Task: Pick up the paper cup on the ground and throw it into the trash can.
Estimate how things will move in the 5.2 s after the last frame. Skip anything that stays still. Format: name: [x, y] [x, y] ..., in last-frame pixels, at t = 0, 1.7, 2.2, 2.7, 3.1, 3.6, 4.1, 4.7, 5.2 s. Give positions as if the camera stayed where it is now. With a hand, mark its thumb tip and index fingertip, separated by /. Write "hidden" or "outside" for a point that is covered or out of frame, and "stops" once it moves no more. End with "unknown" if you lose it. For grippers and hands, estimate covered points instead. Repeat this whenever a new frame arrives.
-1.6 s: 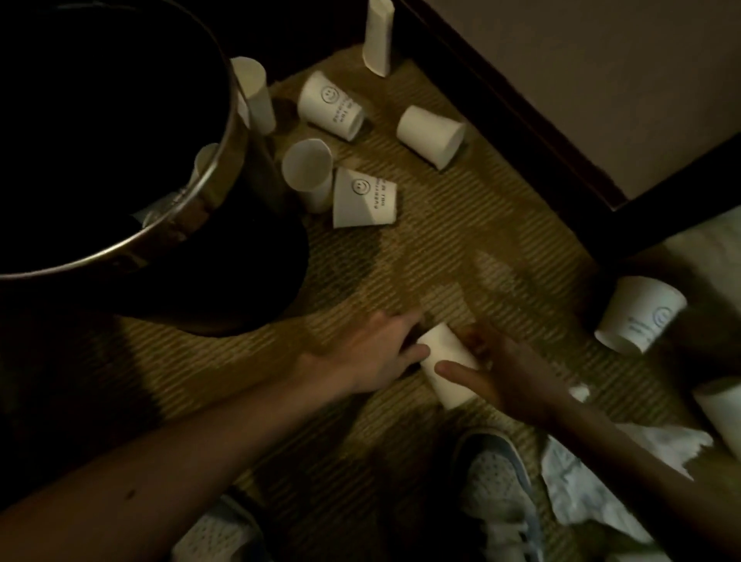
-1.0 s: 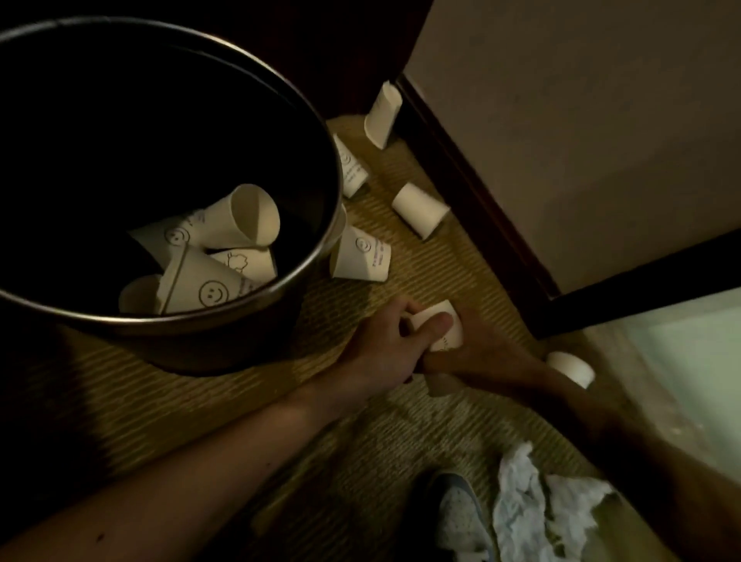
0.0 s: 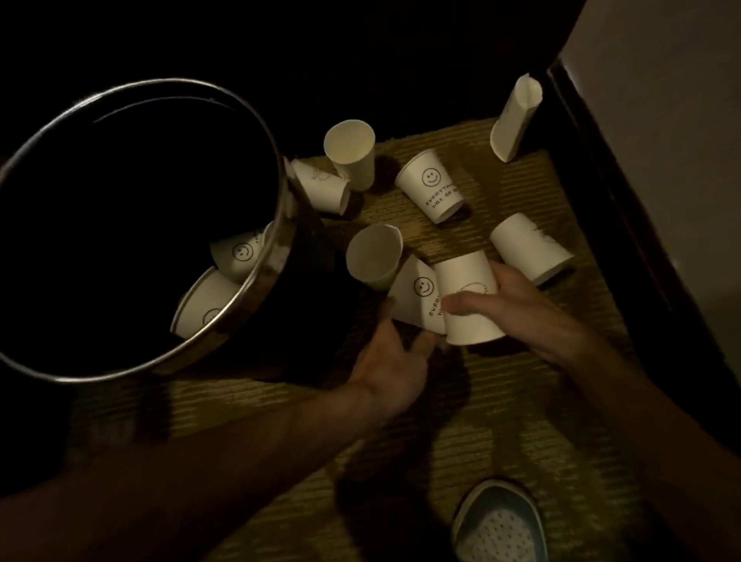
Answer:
white paper cup with line drawing: [469, 298] [620, 317] [496, 255] [232, 121] [219, 232] [245, 266] stops
squashed smiley paper cup: [417, 295] [566, 281] [423, 231] [176, 143] [204, 195] [227, 237] stops
dented white paper cup: [530, 248] [523, 258] [387, 216] outside [144, 325] stops
white paper cup with koala print: [375, 255] [375, 255] [375, 255] [375, 255] [375, 255] [375, 255] [375, 255] [461, 223] [482, 215]
left hand: [434, 324]/[395, 286] [546, 235]/[511, 244] unknown
right hand: [436, 301]/[444, 272] [650, 287]/[625, 273] unknown

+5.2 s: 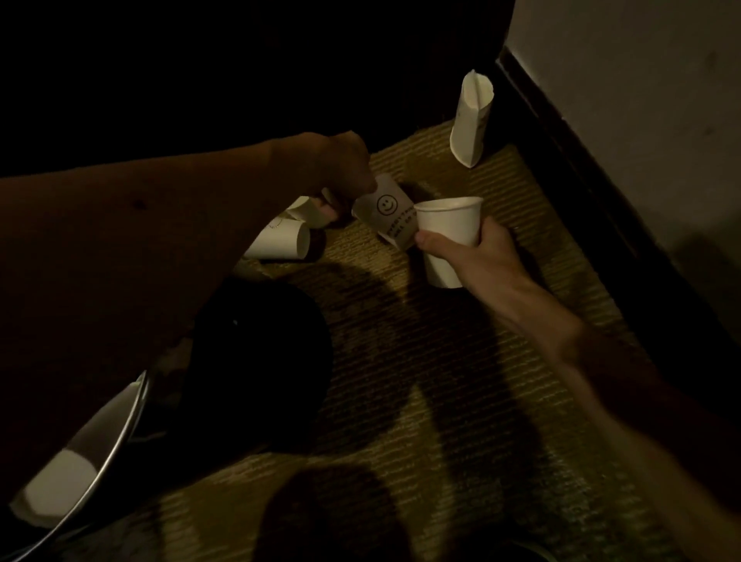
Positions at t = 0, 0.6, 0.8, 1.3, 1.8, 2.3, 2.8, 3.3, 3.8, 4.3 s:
white paper cup with koala print: [449, 240] [450, 215] [438, 162] [20, 285] [119, 362] [93, 326] stops
smiley paper cup: [388, 211] [397, 193] [353, 160] outside [33, 385] outside hidden hidden hidden hidden
white paper cup: [310, 211] [310, 211] [310, 211] [310, 211] [310, 211] [310, 211] [310, 211] [296, 171] [191, 164] [195, 172]
white paper cup with cartoon face: [279, 240] [279, 240] [279, 240] [279, 240] [279, 240] [279, 240] [279, 240] [279, 240] [262, 248] [286, 202]
left hand: [368, 192]/[361, 176] [399, 150]/[401, 145] [375, 59]/[389, 68] outside [57, 309]/[67, 312] [12, 131]/[15, 166] [240, 133]/[244, 138] [283, 197]/[294, 188] [206, 136]/[203, 134] [201, 153]/[185, 169]
right hand: [416, 234]/[444, 218] [426, 182]/[430, 202] [419, 98]/[417, 113] outside [8, 396]/[113, 342] outside/[16, 197] [300, 152]/[299, 149] [310, 166]/[306, 161] [273, 241]/[279, 218] [286, 213]/[298, 187]

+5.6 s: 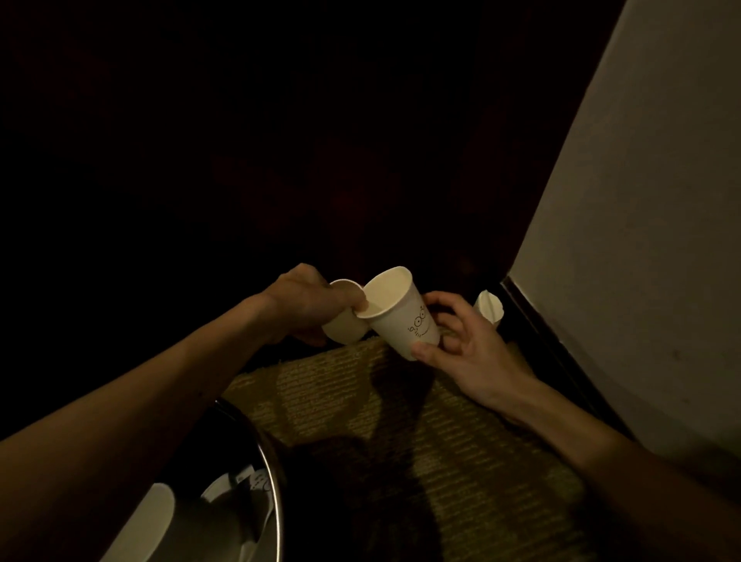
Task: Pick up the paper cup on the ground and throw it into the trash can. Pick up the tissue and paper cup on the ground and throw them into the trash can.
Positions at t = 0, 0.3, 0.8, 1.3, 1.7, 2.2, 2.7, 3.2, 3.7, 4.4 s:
white paper cup: [345, 313] [358, 286] [362, 295] [359, 292] [268, 216] [175, 296] [33, 418] outside hidden hidden
white paper cup with cartoon face: [399, 313] [402, 312] [397, 327] [393, 328] [310, 280] outside outside outside hidden hidden
flattened smiley paper cup: [489, 308] [489, 308] [481, 323] [451, 324] [388, 227] outside outside outside hidden hidden
left hand: [368, 298]/[344, 305] [383, 297]/[371, 298] [377, 311]/[372, 314] [374, 309]/[368, 313] [306, 242]/[279, 247] outside outside outside unknown
right hand: [410, 348]/[421, 296] [414, 349]/[424, 299] [465, 322]/[466, 303] [456, 317]/[447, 299] [393, 220]/[386, 199] outside outside outside unknown

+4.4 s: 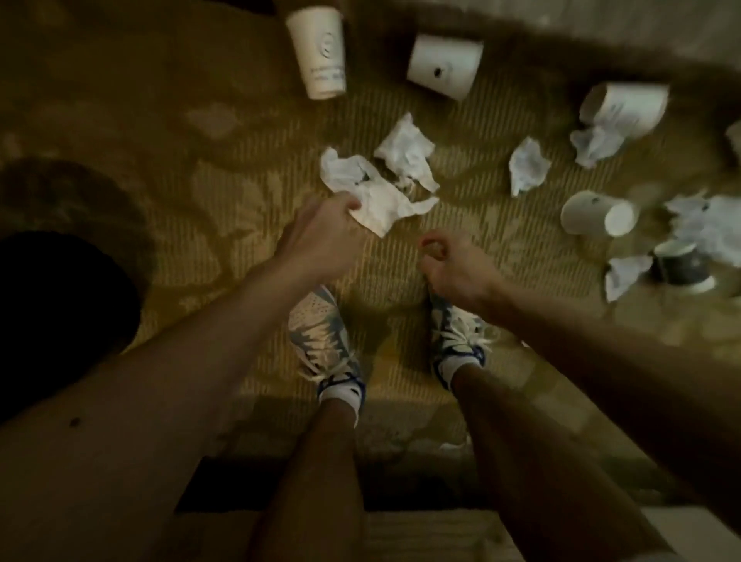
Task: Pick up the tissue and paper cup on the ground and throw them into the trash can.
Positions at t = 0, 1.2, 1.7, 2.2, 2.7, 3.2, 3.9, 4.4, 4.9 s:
large crumpled white tissue: [370, 195] [429, 214] [453, 239] [505, 220] [524, 243] [532, 229] [531, 195] [520, 162] [526, 163]
crumpled white tissue: [408, 153] [431, 156] [454, 188] [513, 211] [529, 237] [534, 223] [529, 194] [519, 161] [524, 162]
crumpled white tissue: [528, 166] [528, 166] [528, 166] [528, 166] [530, 163] [500, 203] [528, 169] [509, 157] [513, 157]
crumpled white tissue: [595, 145] [595, 145] [595, 145] [595, 145] [595, 145] [595, 145] [595, 145] [600, 134] [536, 172]
left hand: [368, 222]/[363, 199] [439, 135]/[427, 155] [452, 189]/[449, 192] [550, 197]/[534, 198] [582, 196]/[582, 189] [567, 179]/[538, 203] [572, 172]/[562, 171] [544, 133]/[562, 140] [576, 123]/[556, 145]
right hand: [419, 257]/[411, 239] [440, 177]/[423, 192] [470, 212]/[453, 206] [538, 193]/[511, 173] [562, 217]/[544, 217] [579, 217]/[538, 197] [633, 180]/[537, 134] [619, 143]/[609, 136] [609, 182]/[534, 168]

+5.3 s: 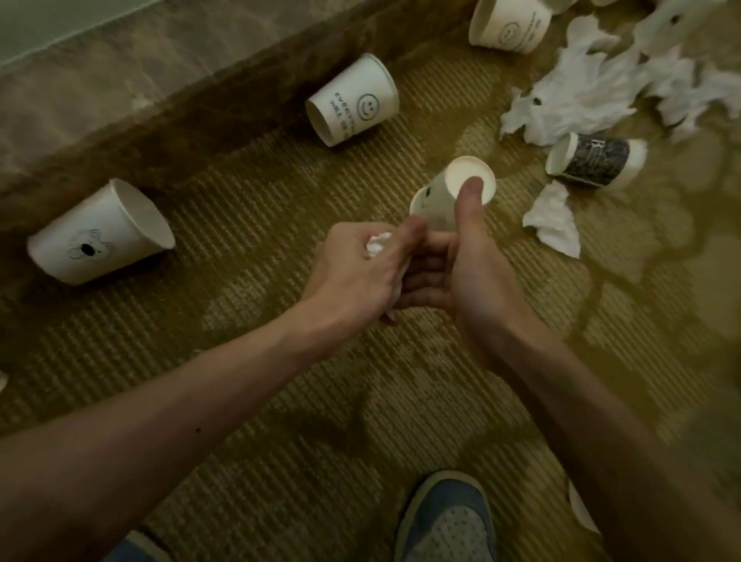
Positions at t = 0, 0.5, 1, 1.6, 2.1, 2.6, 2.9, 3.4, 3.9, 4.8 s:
large crumpled white tissue: [379, 245] [423, 247] [439, 319] [482, 433] [405, 339] hidden hidden hidden hidden hidden
crumpled white tissue: [379, 245] [423, 247] [439, 319] [482, 433] [405, 339] hidden hidden hidden hidden hidden
crumpled white tissue: [379, 245] [419, 247] [436, 318] [480, 432] [403, 337] hidden hidden hidden hidden hidden
crumpled white tissue: [379, 245] [422, 247] [439, 318] [483, 433] [404, 339] hidden hidden hidden hidden hidden
crumpled white tissue: [553, 219] [542, 212] [483, 303] [479, 432] [403, 337] hidden hidden hidden hidden hidden
smiley paper cup: [582, 508] [582, 508] [582, 508] [655, 525] [561, 384] hidden hidden hidden hidden hidden
left hand: [419, 212]/[426, 257] [457, 233]/[454, 222] [466, 262]/[462, 235] [521, 406]/[502, 427] [462, 282]/[442, 328] unknown
right hand: [467, 184]/[376, 259] [577, 196]/[535, 214] [543, 233]/[492, 290] [587, 547]/[546, 419] [527, 377]/[496, 267] unknown

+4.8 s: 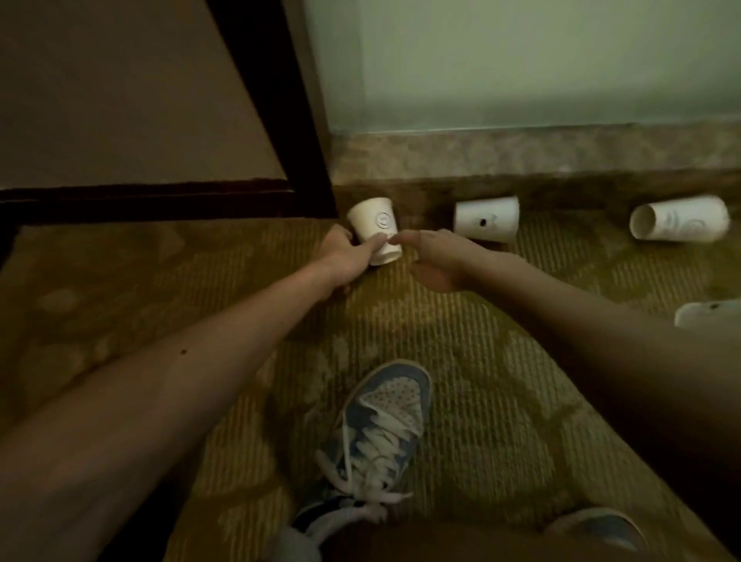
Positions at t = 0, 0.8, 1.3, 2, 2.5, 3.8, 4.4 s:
smiley paper cup: [375, 229] [415, 232] [443, 216] [584, 224] [629, 245] outside hidden
white paper cup with koala print: [486, 219] [486, 219] [486, 223] [616, 269] [643, 294] [85, 190] outside
white paper cup with koala print: [709, 315] [709, 315] [709, 315] [720, 319] [728, 321] [222, 97] outside
left hand: [387, 232]/[359, 239] [434, 238]/[404, 238] [464, 221]/[453, 226] [602, 241]/[612, 245] [656, 251]/[648, 265] unknown
right hand: [408, 269]/[384, 237] [468, 242]/[466, 240] [505, 227]/[507, 227] [647, 266]/[642, 280] outside unknown

